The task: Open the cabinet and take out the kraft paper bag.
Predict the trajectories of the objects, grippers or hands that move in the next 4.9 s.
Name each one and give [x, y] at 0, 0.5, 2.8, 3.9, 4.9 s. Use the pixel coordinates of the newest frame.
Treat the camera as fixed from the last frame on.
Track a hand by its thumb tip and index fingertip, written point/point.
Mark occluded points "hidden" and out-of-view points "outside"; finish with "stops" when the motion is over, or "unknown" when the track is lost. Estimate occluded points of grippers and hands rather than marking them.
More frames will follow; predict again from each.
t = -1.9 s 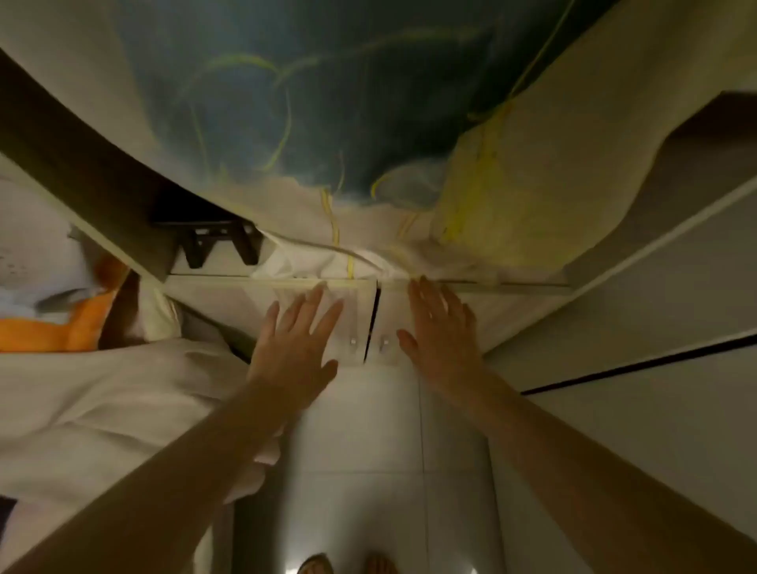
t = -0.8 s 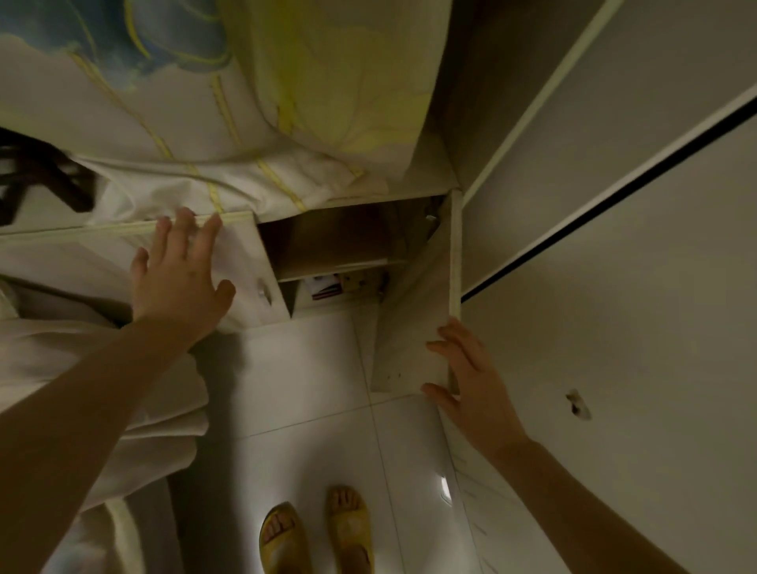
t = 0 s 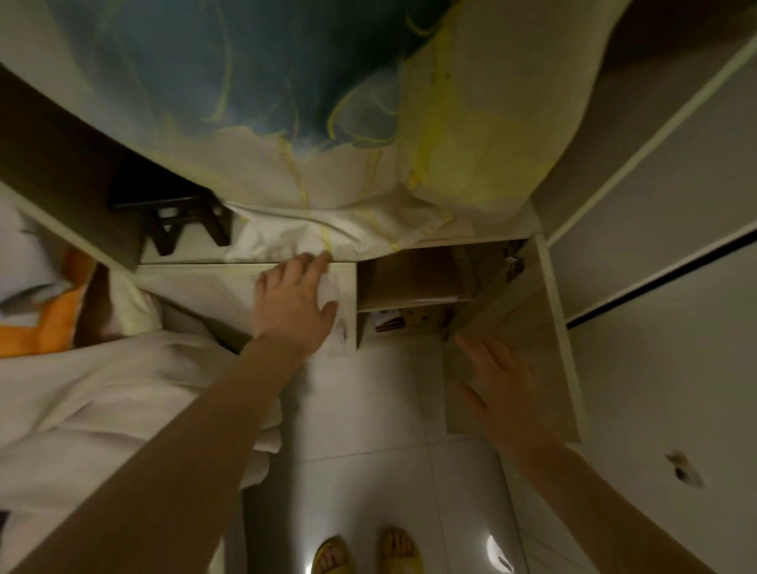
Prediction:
light wood cabinet door: [260, 305] [229, 351] [229, 386] [229, 386] hidden
brown kraft paper bag: [408, 279] [408, 279] [369, 289] [414, 389] hidden
left hand: [335, 297]/[325, 250] [296, 396]/[278, 385] [315, 328]/[297, 295] [301, 465]/[259, 393] unknown
right hand: [452, 380]/[458, 336] [373, 398]/[382, 349] [425, 315]/[436, 286] [534, 407]/[542, 345] unknown

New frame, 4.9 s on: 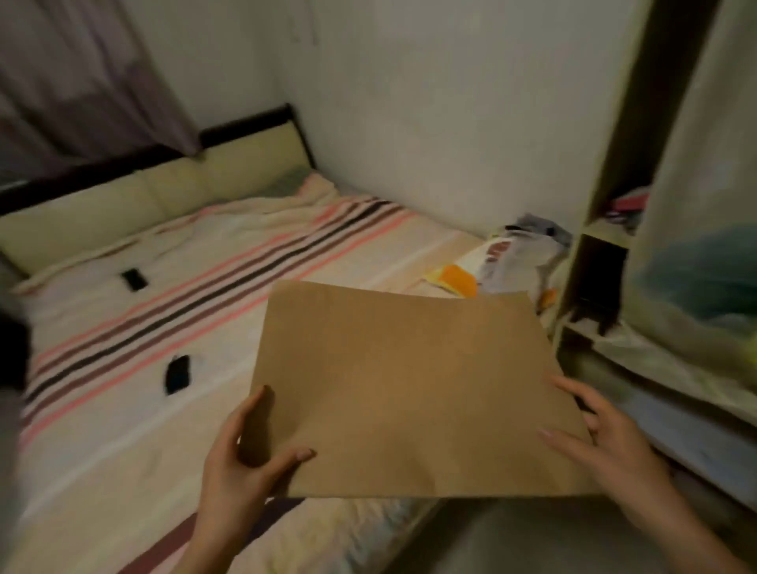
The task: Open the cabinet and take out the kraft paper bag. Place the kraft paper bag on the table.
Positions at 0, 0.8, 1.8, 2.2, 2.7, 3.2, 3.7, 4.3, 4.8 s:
brown kraft paper bag: [414, 391] outside outside outside outside outside outside outside outside
left hand: [317, 454]/[275, 389] outside unknown
right hand: [539, 433]/[543, 381] outside outside outside outside outside outside outside outside

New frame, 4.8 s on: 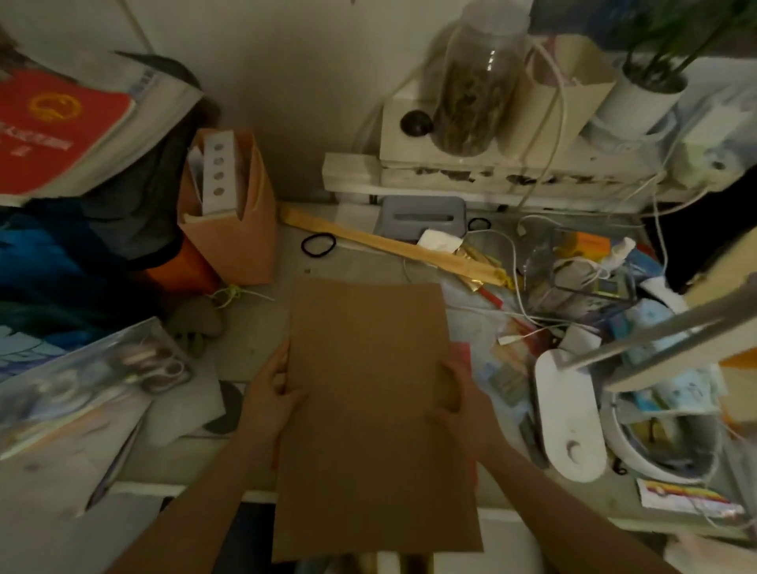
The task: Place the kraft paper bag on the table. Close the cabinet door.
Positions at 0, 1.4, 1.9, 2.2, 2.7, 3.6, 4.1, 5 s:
brown kraft paper bag: [373, 414] [396, 419] [396, 419] hidden hidden hidden hidden hidden
left hand: [309, 386]/[295, 334] [385, 438]/[386, 380] outside unknown
right hand: [433, 411]/[442, 361] [488, 450]/[512, 392] outside unknown

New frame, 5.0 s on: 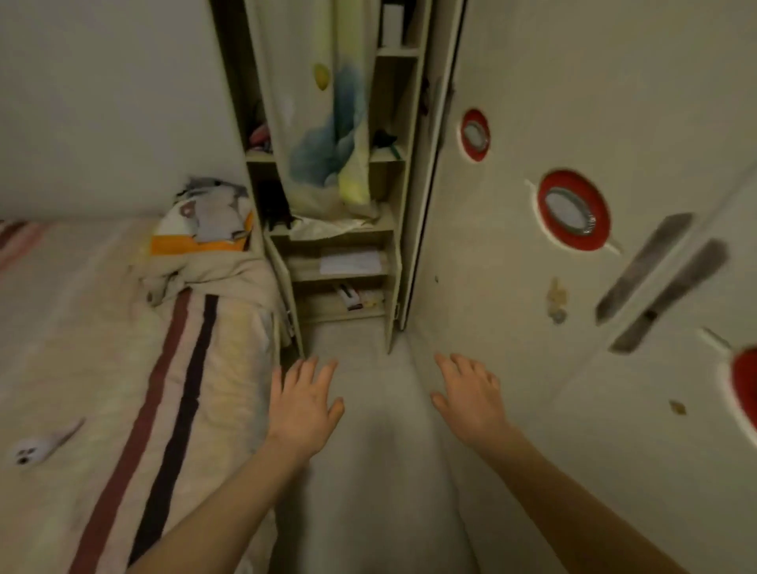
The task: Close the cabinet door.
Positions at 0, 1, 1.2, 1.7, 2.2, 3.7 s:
light wood cabinet door: [395, 290] [395, 290] [395, 290] [402, 290] [391, 283] [377, 267]
light wood cabinet door: [285, 296] [285, 296] [285, 296] [286, 274] [291, 270] [301, 254]
left hand: [343, 394]/[333, 355] [311, 238]/[306, 225] [309, 249]/[301, 238] [295, 268]/[286, 254] [312, 262]/[305, 252] [334, 241]/[327, 222]
right hand: [432, 387]/[438, 351] [390, 232]/[393, 221] [394, 242]/[397, 233] [398, 263]/[399, 250] [371, 260]/[375, 248] [350, 240]/[352, 222]

